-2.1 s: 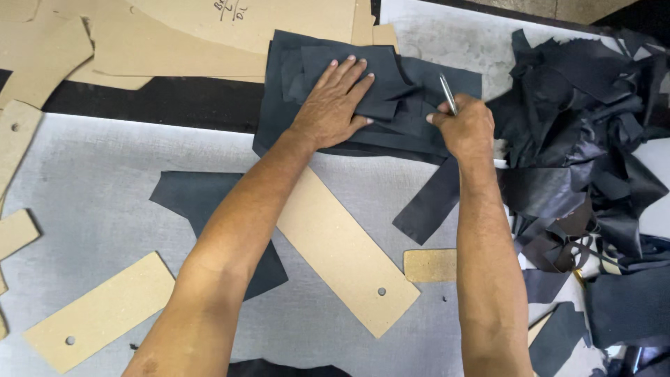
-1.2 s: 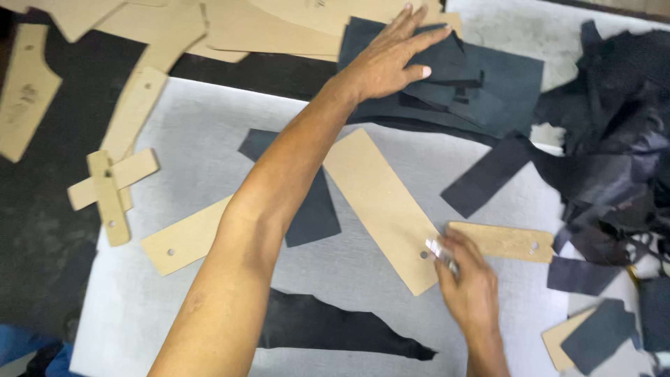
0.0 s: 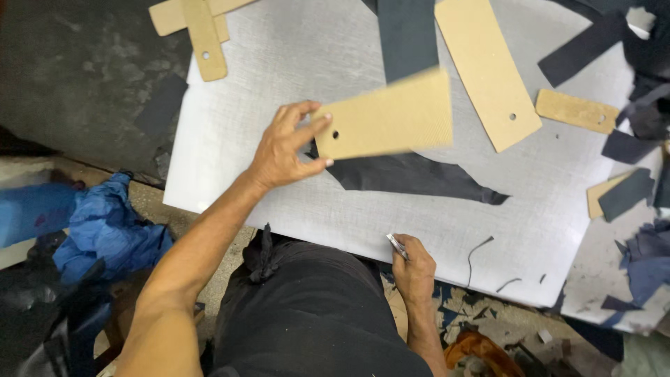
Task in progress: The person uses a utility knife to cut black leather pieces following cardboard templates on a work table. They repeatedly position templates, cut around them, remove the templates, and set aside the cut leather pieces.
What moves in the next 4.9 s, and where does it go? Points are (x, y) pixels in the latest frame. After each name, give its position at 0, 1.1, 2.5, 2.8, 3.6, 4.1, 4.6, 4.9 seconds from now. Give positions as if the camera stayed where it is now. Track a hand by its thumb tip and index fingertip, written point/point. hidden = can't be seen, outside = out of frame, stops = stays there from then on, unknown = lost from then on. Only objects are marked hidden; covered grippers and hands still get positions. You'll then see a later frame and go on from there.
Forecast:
metal utility knife: (397, 246) (407, 200) (360, 83) (347, 129) (431, 182) (468, 209) (429, 205) (407, 203)
medium tapered cardboard template: (385, 117) (375, 161) (374, 160) (359, 158) (376, 164) (377, 167) (385, 170) (379, 168)
left hand: (329, 162)/(328, 119) (382, 207)/(370, 164) (398, 210)/(395, 168) (395, 218)/(395, 180) (389, 216)/(408, 180) (365, 177)/(398, 172) (364, 164)/(396, 174) (356, 165)/(394, 175)
right hand: (397, 245)/(397, 235) (414, 202)/(414, 188) (360, 97)/(342, 94) (369, 139)/(355, 127) (428, 195)/(434, 179) (487, 235)/(480, 222) (349, 197)/(339, 176) (428, 212)/(412, 197)

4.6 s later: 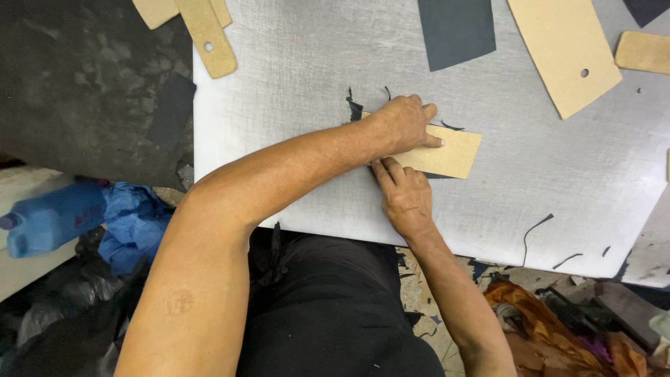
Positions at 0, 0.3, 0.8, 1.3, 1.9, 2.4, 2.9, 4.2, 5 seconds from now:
metal utility knife: (475, 179) (449, 179) (416, 250) (532, 216) (523, 230) (508, 214) hidden (457, 125) (449, 136)
medium tapered cardboard template: (427, 149) (418, 148) (405, 144) (639, 174) (637, 155) outside stops
tapered black leather piece: (434, 176) (434, 176) (472, 189) outside outside outside stops
left hand: (398, 140)/(436, 146) (390, 142)/(433, 147) (380, 147)/(408, 121) (617, 154)/(639, 160) (617, 186)/(660, 176) (336, 34)/outside (490, 215)/(505, 189) outside outside
right hand: (386, 180)/(374, 159) (475, 187)/(456, 171) (441, 245)/(421, 244) (541, 221)/(553, 209) (529, 228)/(537, 219) (507, 201)/(510, 193) (513, 151)/(518, 145) (458, 122)/(465, 119) (454, 131)/(459, 130)

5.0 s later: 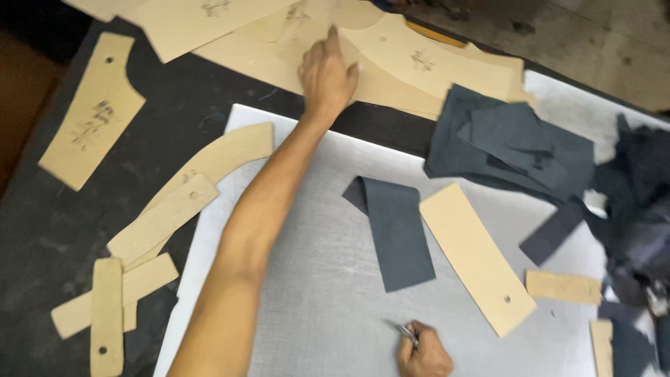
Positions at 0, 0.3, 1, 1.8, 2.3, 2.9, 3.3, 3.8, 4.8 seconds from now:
metal utility knife: (406, 332) (396, 326) outside outside outside outside outside outside (533, 373)
left hand: (362, 72)/(334, 28) (352, 293)/(349, 254) (389, 366)/(383, 313) outside outside outside outside outside (487, 179)/(495, 161)
right hand: (410, 327)/(414, 327) (397, 326)/(403, 322) outside outside outside outside outside outside (543, 201)/(547, 191)

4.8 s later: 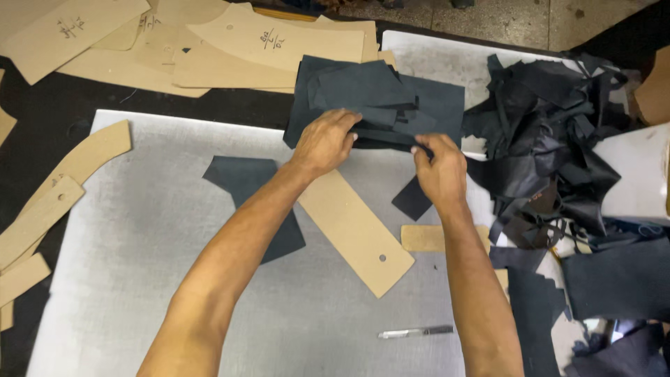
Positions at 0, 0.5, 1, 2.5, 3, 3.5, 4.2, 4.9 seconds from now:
large rectangular cardboard template: (354, 232) (354, 232) (354, 232) (354, 232) (354, 232) (354, 232) (354, 232) (406, 225)
bunch of dark cut leather pieces: (361, 89) (366, 99) (359, 102) (187, 68) (179, 64) (358, 96) (368, 109) (368, 109)
left hand: (353, 136)/(358, 116) (383, 92)/(377, 93) outside/(276, 2) (178, 64)/(186, 52) (167, 44)/(173, 41) (380, 140)/(370, 93) (318, 339)/(318, 299) (324, 331)/(324, 291)
right hand: (418, 150)/(421, 139) (412, 127)/(418, 98) (400, 105)/(410, 92) (363, 143)/(375, 116) (460, 242)/(462, 232) (447, 325)/(449, 318) (416, 292)/(429, 274) (423, 299)/(458, 274)

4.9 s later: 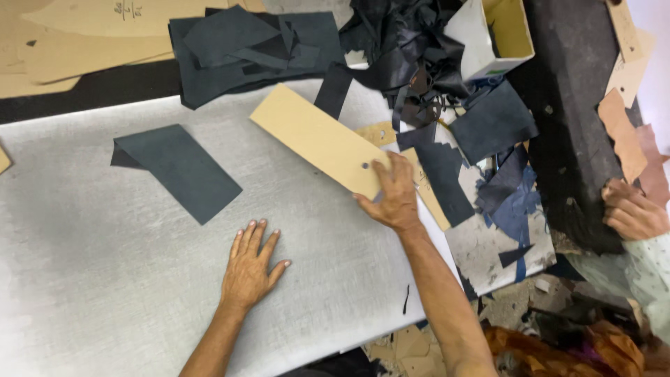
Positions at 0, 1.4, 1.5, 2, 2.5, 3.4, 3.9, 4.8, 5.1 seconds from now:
large rectangular cardboard template: (321, 141) (382, 134) stops
large ragged black leather hide: (403, 42) (403, 42) (404, 16) outside (344, 73) (54, 361) outside (106, 291) (108, 297)
left hand: (289, 261)/(276, 229) (265, 265)/(262, 263) (265, 267)/(262, 265) (287, 271)/(269, 250) (290, 243)/(262, 206) outside outside (227, 329)/(216, 331) (187, 362)/(171, 356)
right hand: (358, 197)/(376, 164) (392, 39)/(388, 16) (360, 32)/(355, 19) outside outside (226, 303)/(222, 282) (313, 237)/(299, 237) (279, 246)/(293, 251) (286, 264)/(294, 247)

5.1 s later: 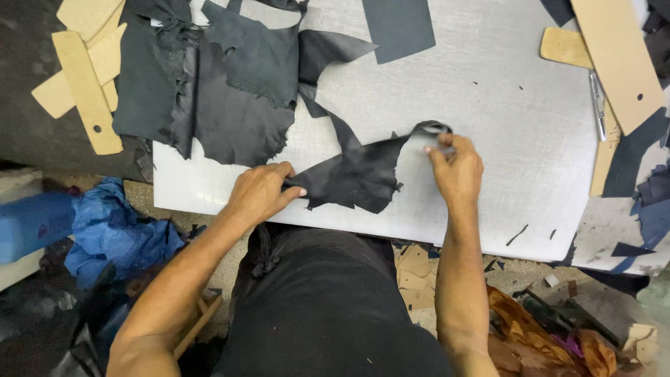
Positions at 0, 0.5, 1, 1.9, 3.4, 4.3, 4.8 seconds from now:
metal utility knife: (598, 105) (598, 105) (598, 105) (578, 98) (637, 148) (392, 145) (444, 140)
small rounded yellow cardboard template: (565, 47) (565, 47) (565, 47) (565, 47) (538, 105) (384, 152) (392, 153)
large ragged black leather hide: (246, 94) (250, 100) (264, 97) (293, 100) (251, 98) stops
left hand: (303, 191)/(289, 178) (308, 172)/(299, 169) (368, 167)/(362, 164) (439, 204)/(430, 147) (323, 161)/(327, 143) (410, 212)/(394, 163) (407, 210)/(389, 162)
right hand: (424, 150)/(438, 137) (439, 127)/(443, 125) (536, 111)/(531, 106) (580, 114)/(585, 94) (614, 122)/(627, 112) (418, 154)/(402, 139) (470, 150)/(452, 133)

